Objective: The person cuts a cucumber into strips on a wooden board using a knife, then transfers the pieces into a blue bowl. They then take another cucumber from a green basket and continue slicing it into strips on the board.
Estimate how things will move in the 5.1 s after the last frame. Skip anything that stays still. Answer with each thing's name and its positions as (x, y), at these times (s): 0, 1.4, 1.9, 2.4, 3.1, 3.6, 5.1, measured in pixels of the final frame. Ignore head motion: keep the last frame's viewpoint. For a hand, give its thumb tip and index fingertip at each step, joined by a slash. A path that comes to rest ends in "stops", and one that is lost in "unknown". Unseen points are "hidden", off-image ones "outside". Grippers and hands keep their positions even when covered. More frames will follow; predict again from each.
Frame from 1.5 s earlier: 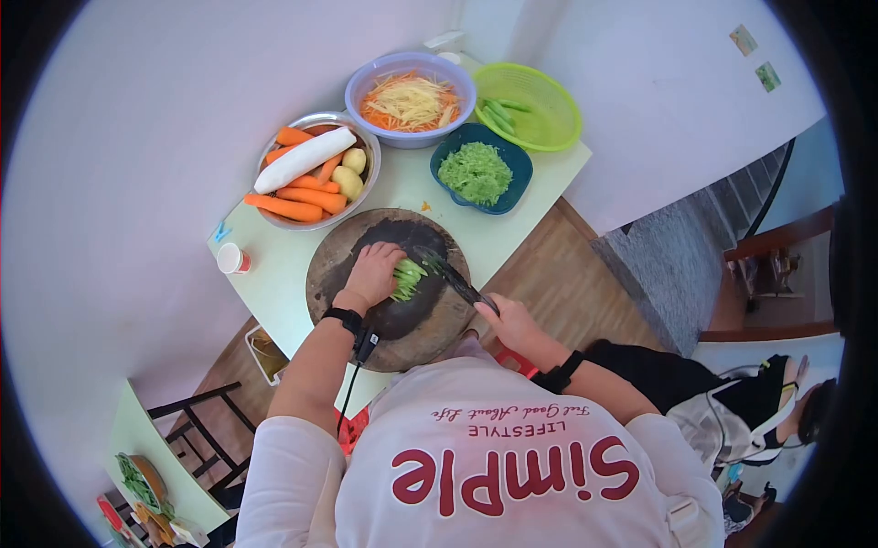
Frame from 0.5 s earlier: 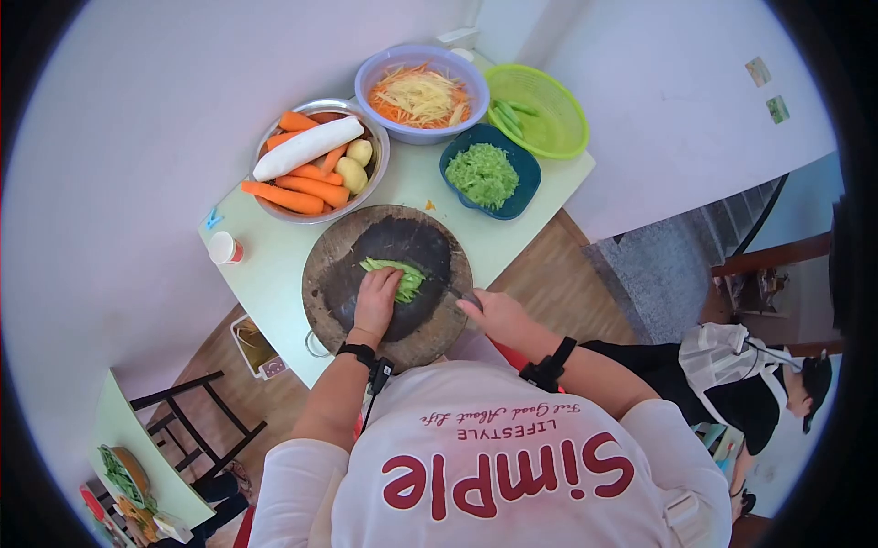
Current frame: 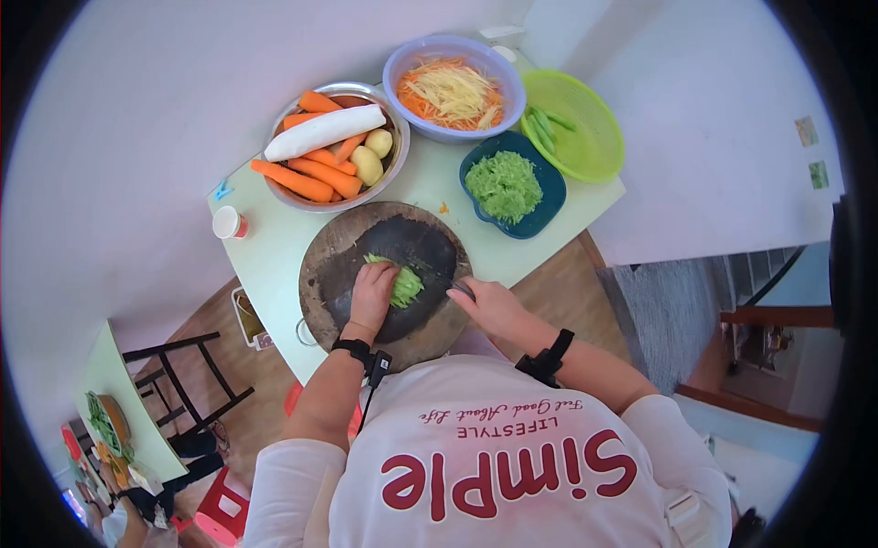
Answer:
black kitchen knife: (432, 273) (403, 271) (409, 270) (407, 272) (408, 270) (402, 282) (405, 274)
right hand: (453, 292)/(461, 288) (428, 294)/(437, 288) (434, 293)/(440, 285) (429, 295)/(439, 290) (433, 294)/(440, 287) (424, 306)/(436, 300) (428, 295)/(441, 292)

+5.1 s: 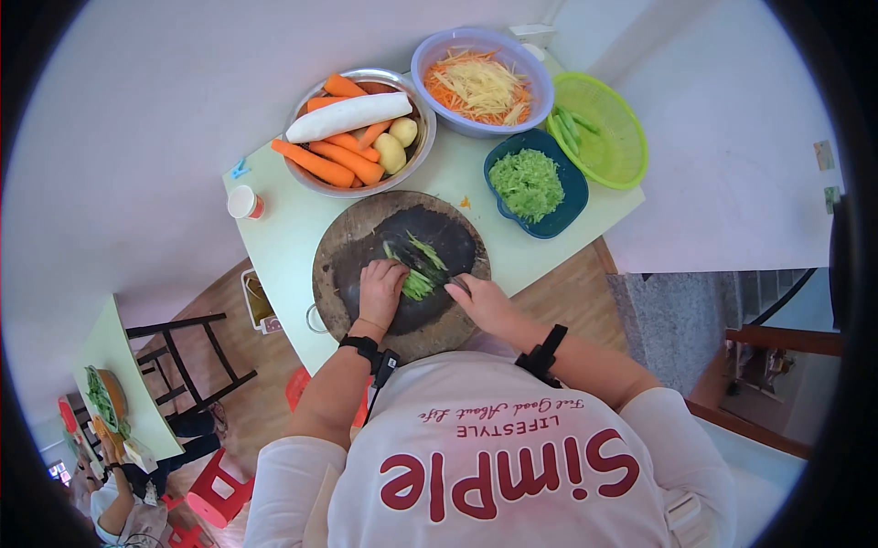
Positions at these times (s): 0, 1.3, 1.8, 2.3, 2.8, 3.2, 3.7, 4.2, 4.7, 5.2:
left hand: (405, 276)/(405, 270) (395, 279)/(395, 267) (415, 287)/(414, 279) (415, 285)/(414, 279) (414, 287)/(413, 281) (413, 286)/(412, 282) (413, 286)/(413, 282) (387, 264)/(386, 258) stops

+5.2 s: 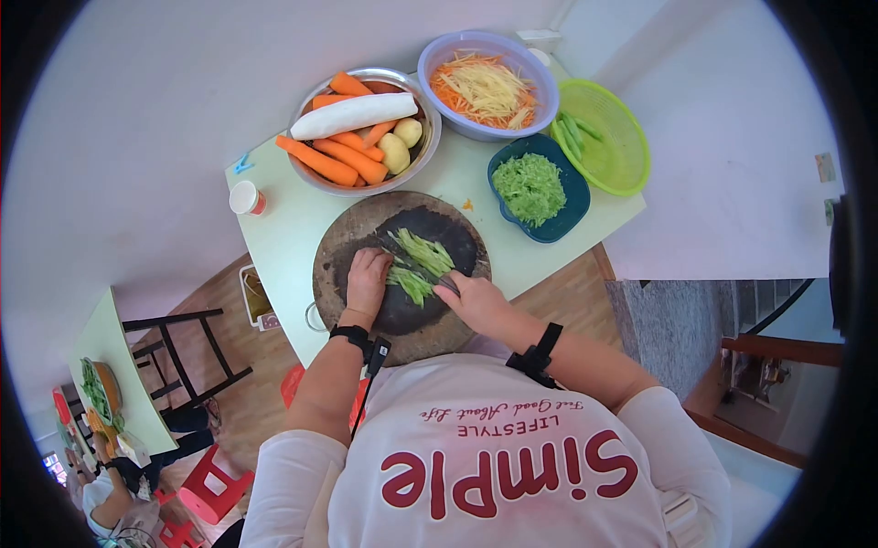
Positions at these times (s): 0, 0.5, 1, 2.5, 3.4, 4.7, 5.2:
black kitchen knife: (418, 267) (434, 253) (462, 256) (480, 235) (473, 245) (478, 246) (464, 251)
left hand: (389, 263)/(389, 258) (388, 260)/(389, 255) (403, 247)/(408, 236) (419, 274)/(444, 249) (407, 259)/(393, 226) (422, 298)/(428, 284) (412, 268)/(403, 236)
right hand: (438, 288)/(450, 284) (447, 278)/(455, 276) (477, 283)/(484, 282) (499, 272)/(498, 279) (492, 281)/(492, 285) (498, 278)/(499, 283) (484, 280)/(490, 288)

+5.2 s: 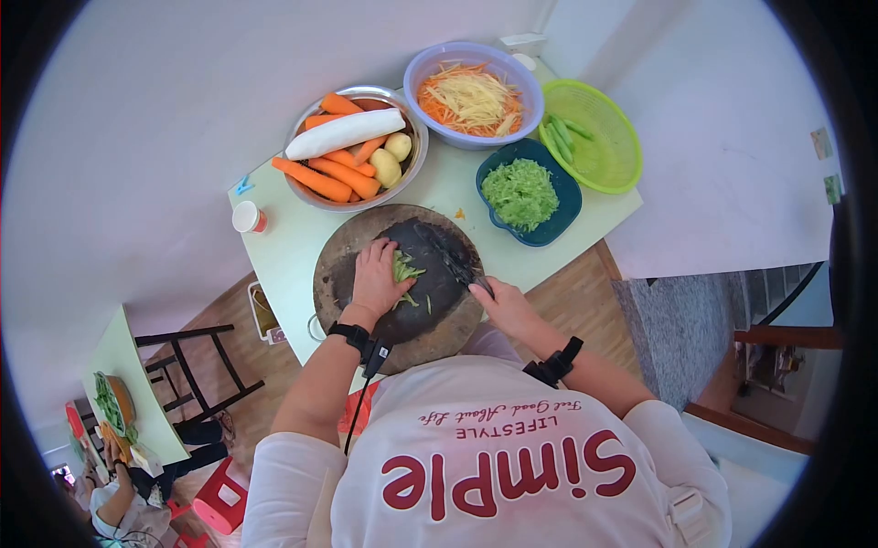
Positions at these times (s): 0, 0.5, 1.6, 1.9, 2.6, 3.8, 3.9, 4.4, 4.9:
black kitchen knife: (454, 259) (423, 269) (419, 267) (409, 267) (404, 276) (404, 280) (407, 279) stops
left hand: (406, 278)/(396, 247) (402, 295)/(392, 276) (397, 297)/(389, 283) (401, 295)/(394, 285) (400, 288)/(390, 279) (397, 295)/(391, 288) stops
right hand: (474, 287)/(482, 294) (441, 296)/(448, 287) (440, 288)/(450, 280) (431, 294)/(440, 285) stops

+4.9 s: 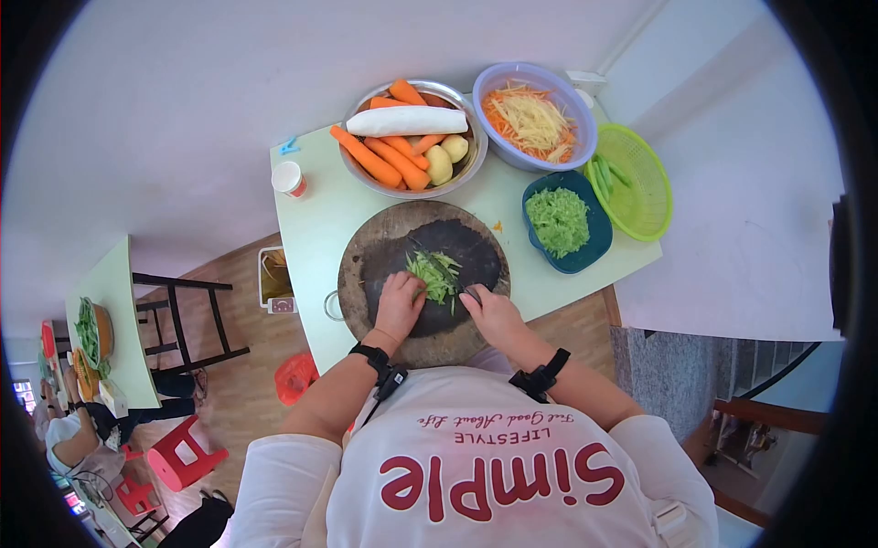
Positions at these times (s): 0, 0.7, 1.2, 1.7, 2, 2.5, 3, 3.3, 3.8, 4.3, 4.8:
black kitchen knife: (446, 274) (464, 262) (458, 261) (457, 263) (450, 273) (448, 275) (460, 266) (462, 274) (474, 281) (468, 273) (460, 278)
right hand: (462, 297)/(470, 292) (475, 290)/(480, 287) (474, 291)/(478, 291) (473, 293)/(479, 293) (470, 297)/(475, 293) (468, 303)/(474, 297) (478, 296)/(482, 291) (486, 299)/(488, 294) (492, 301)/(489, 289) (491, 301)/(493, 288) (479, 309)/(489, 306)

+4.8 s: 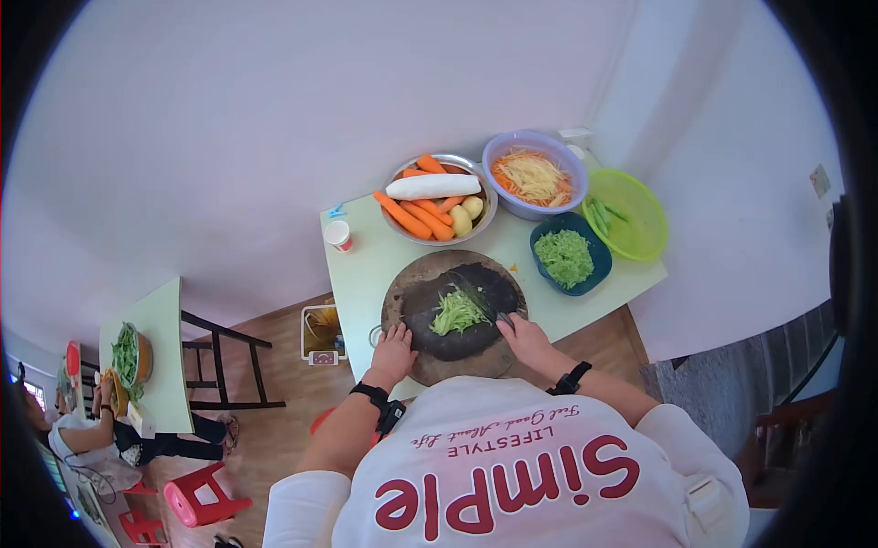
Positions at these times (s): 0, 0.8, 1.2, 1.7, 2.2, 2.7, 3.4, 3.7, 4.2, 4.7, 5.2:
black kitchen knife: (481, 301) (469, 305) (466, 304) (461, 303) (457, 306) (455, 309) (456, 315) (463, 308) (469, 310) (464, 318) (459, 312)
right hand: (499, 324)/(508, 324) (483, 326)/(493, 326) (481, 325)/(492, 327) (478, 325)/(489, 325) (476, 329)/(487, 329) (476, 331)/(488, 331) (477, 333)/(489, 333) (480, 330)/(492, 331) (483, 330)/(495, 330) (483, 339)/(495, 338) (478, 336)/(491, 336)

